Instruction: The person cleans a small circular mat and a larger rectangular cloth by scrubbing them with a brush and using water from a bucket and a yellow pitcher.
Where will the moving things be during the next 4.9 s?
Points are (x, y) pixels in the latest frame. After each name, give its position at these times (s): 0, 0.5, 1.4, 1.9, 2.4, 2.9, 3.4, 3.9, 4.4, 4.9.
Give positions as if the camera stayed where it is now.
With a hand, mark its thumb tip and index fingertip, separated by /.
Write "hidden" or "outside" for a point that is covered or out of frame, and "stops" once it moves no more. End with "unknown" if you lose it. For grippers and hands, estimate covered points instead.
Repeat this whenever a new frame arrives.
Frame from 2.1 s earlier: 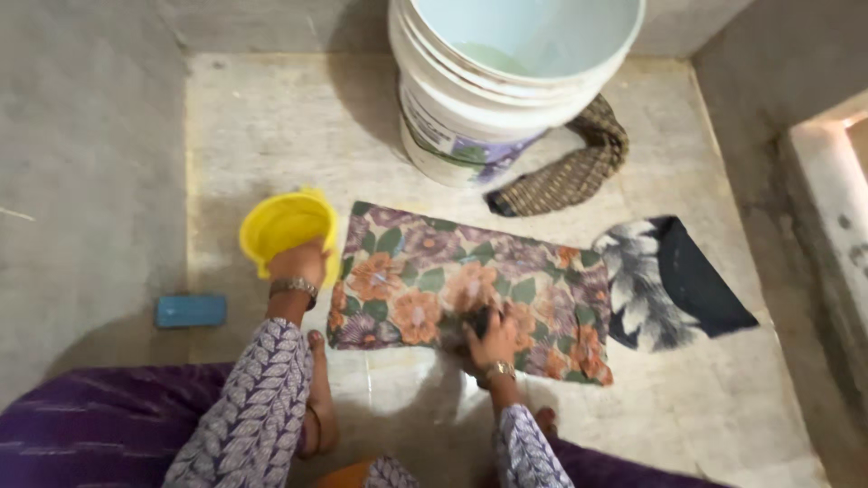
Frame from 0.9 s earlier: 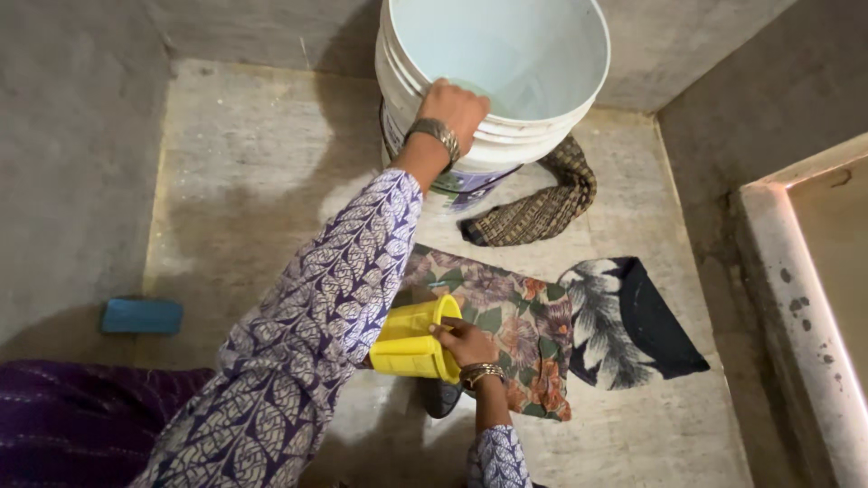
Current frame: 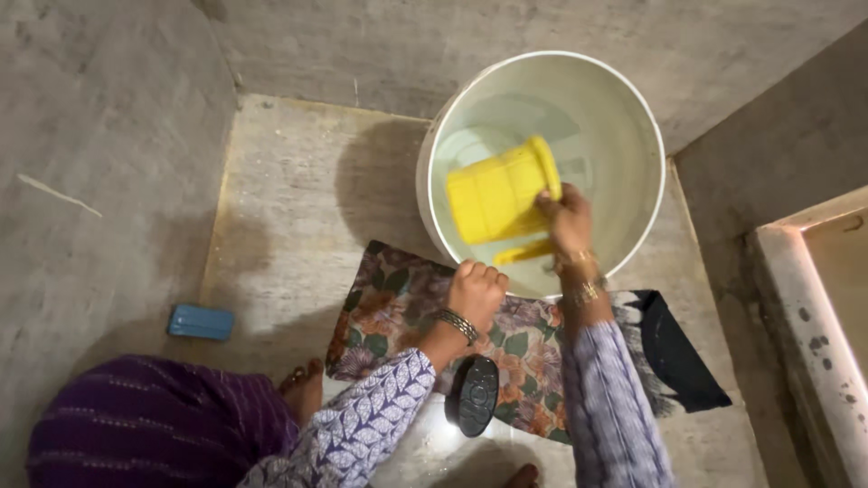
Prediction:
yellow plastic pitcher: (502, 194) (513, 185) (587, 404) (552, 371) (439, 422) (314, 252) (285, 251) stops
large white bucket: (542, 176) (549, 162) (497, 227) stops
black oval scrub brush: (476, 394) (476, 394) (476, 394) (476, 394) (476, 395) (476, 396) (388, 379) (406, 367) (421, 350) (421, 318)
left hand: (492, 290)/(497, 283) (495, 268)/(494, 267) (486, 316)/(475, 308) (532, 365)/(536, 343) (464, 444)/(483, 388) (328, 285)/(314, 279) (389, 393)/(367, 340) (392, 397)/(364, 346) (392, 395)/(365, 343) (397, 398)/(371, 348)
right hand: (546, 197)/(545, 194) (536, 182)/(538, 173) (591, 397)/(550, 378) (583, 381)/(583, 364) (480, 346)/(476, 351) (454, 405)/(496, 382) (408, 397)/(431, 372) (408, 379)/(425, 357) (424, 355)/(429, 332) (415, 337)/(424, 313)

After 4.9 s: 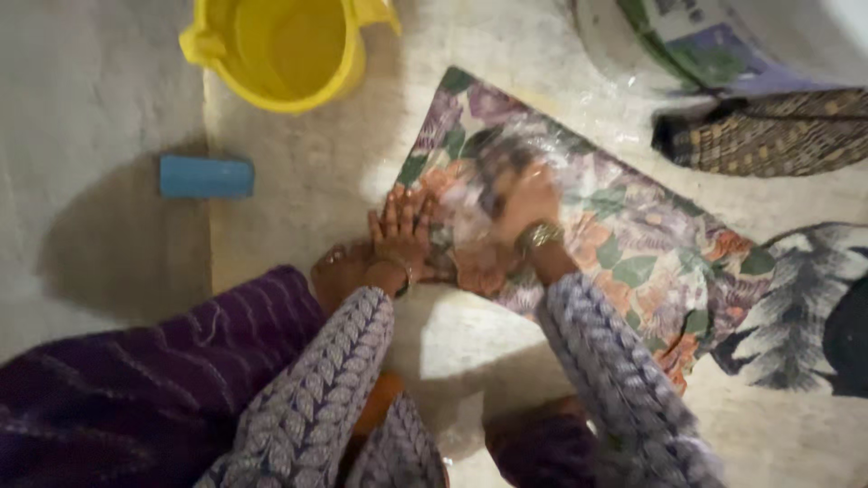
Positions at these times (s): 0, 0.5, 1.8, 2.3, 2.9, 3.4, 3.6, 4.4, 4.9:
black oval scrub brush: (502, 165) (491, 153) (470, 118) (465, 114) (485, 155) (566, 273) (502, 295) (531, 360) (478, 385)
rectangular floral cloth: (576, 228) (571, 237) (571, 228) (561, 221) (568, 235) (557, 232) (560, 232) (556, 239) (593, 264)
left hand: (443, 279)/(423, 202) (442, 282)/(425, 203) (447, 278)/(425, 203) (443, 270)/(420, 195) (448, 286)/(426, 205) (445, 282)/(427, 203) (449, 281)/(430, 200) (420, 286)/(432, 255) (486, 290)/(488, 282)
right hand: (487, 207)/(510, 172) (475, 202)/(496, 172) (457, 155)/(489, 125) (450, 158)/(485, 118) (472, 195)/(521, 153) (546, 275)/(602, 286) (492, 317)/(526, 305) (496, 363)/(559, 353) (615, 374)/(608, 359)

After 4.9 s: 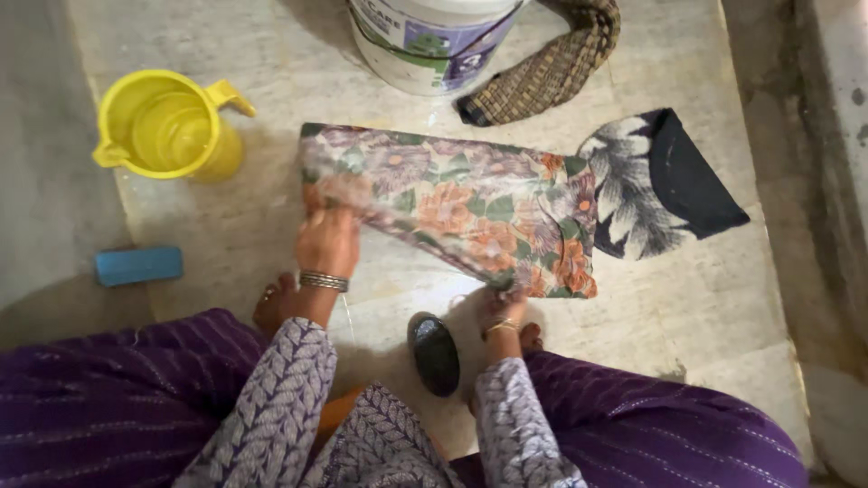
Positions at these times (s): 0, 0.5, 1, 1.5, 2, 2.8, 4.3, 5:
black oval scrub brush: (434, 354) (434, 354) (434, 354) (402, 272) (500, 225) (420, 238) (440, 170) (328, 179)
left hand: (351, 229)/(348, 221) (243, 153)/(231, 154) (284, 225)/(283, 201) (335, 275)/(319, 236) (334, 277)/(316, 239) (332, 268)/(319, 239) (338, 285)/(320, 241) (333, 276)/(318, 234)
right hand: (525, 283)/(520, 279) (677, 202)/(679, 210) (489, 229)/(516, 222) (384, 287)/(412, 243) (476, 233)/(503, 220) (401, 256)/(422, 241) (410, 193)/(432, 167) (340, 205)/(359, 169)

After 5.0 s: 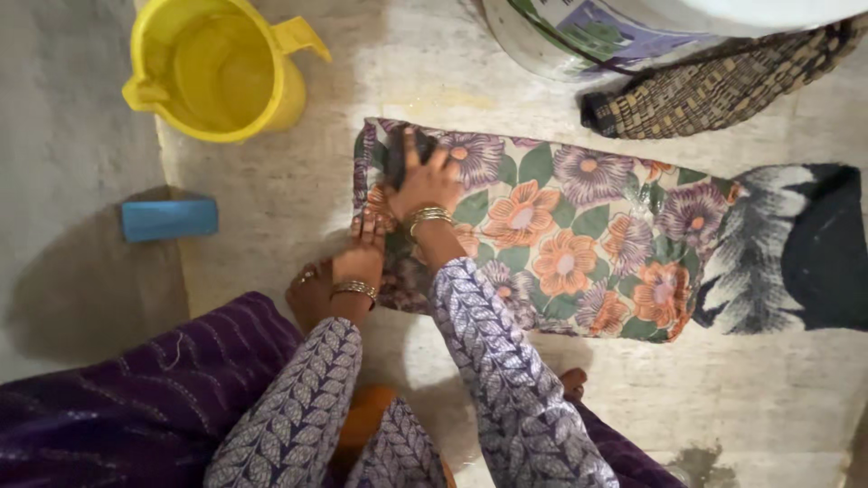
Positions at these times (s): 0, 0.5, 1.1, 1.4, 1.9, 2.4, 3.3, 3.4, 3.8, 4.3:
black oval scrub brush: (411, 156) (428, 158) (416, 124) (417, 130) (482, 138) (456, 187) (434, 172) (529, 175) (452, 164) (504, 191)
left hand: (385, 273)/(381, 219) (385, 242)/(379, 221) (388, 242)/(383, 220) (389, 244)/(384, 224) (381, 252)/(374, 222) (381, 269)/(374, 221) (380, 286)/(367, 221) (380, 282)/(366, 220) (375, 276)/(359, 241) (378, 280)/(361, 228)
right hand: (417, 196)/(453, 152) (416, 189)/(452, 153) (397, 179)/(420, 133) (400, 190)/(420, 134) (444, 174)/(471, 136) (454, 194)/(504, 164) (433, 207)/(469, 167) (501, 198)/(535, 160) (464, 199)/(489, 163) (507, 214)/(557, 186)

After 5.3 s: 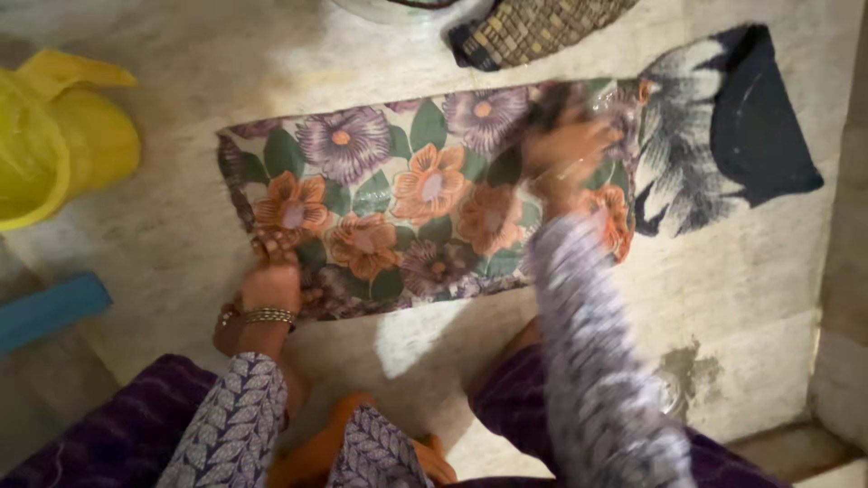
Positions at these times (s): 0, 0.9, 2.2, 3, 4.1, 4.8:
black oval scrub brush: (559, 115) (357, 238) (383, 277) (375, 101) (431, 234) (442, 229)
rectangular floral cloth: (437, 197) (446, 203) (455, 201) (447, 194) (447, 194) (443, 182)
left hand: (304, 283)/(282, 248) (394, 247)/(348, 217) (408, 289)/(438, 276) (403, 144)/(395, 101) (452, 248)/(471, 221) (466, 254)/(496, 232)
right hand: (524, 136)/(581, 130) (541, 223)/(583, 207) (543, 224)/(584, 209) (538, 220)/(579, 204) (540, 221)/(581, 204) (536, 214)/(574, 199)

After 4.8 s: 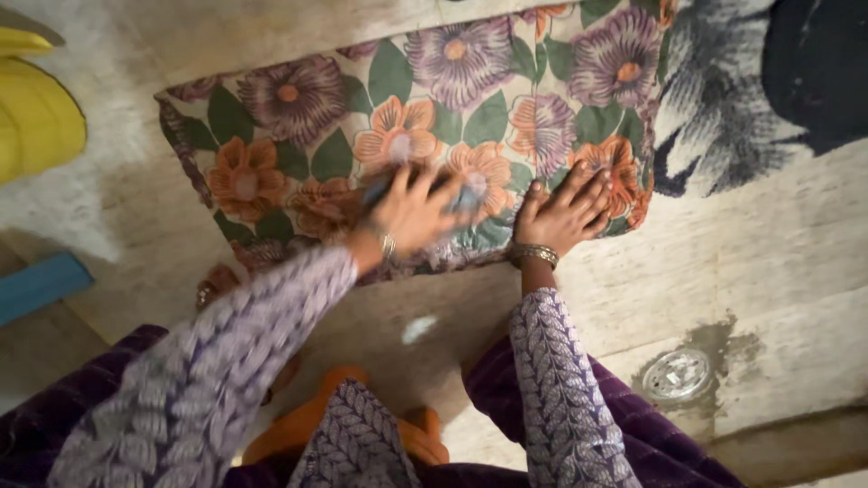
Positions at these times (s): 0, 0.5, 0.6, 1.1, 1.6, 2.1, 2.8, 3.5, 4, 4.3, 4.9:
black oval scrub brush: (427, 198) (425, 239) (443, 180) (413, 242) (427, 188) (428, 134) (429, 241) (415, 251) (423, 269) (619, 176) (640, 49)
rectangular floral cloth: (427, 142) (432, 148) (420, 144) (423, 145) (418, 155) (425, 152) (434, 175) (421, 184) (435, 180) (436, 166) (446, 171)
left hand: (453, 227)/(487, 202) (460, 254)/(491, 231) (473, 212)/(500, 184) (446, 255)/(479, 240) (455, 222)/(479, 188) (472, 163)/(489, 121) (342, 251)/(309, 169) (330, 270)/(313, 174) (335, 245)/(316, 164) (344, 241)/(323, 170) (341, 220)/(334, 173)
right hand: (538, 179)/(587, 160) (542, 182)/(591, 160) (539, 180)/(589, 160) (540, 185)/(588, 163) (535, 187)/(583, 166) (538, 187)/(588, 165) (551, 197)/(600, 180) (409, 270)/(390, 238) (396, 256)/(414, 217) (573, 170)/(631, 170) (596, 48)/outside

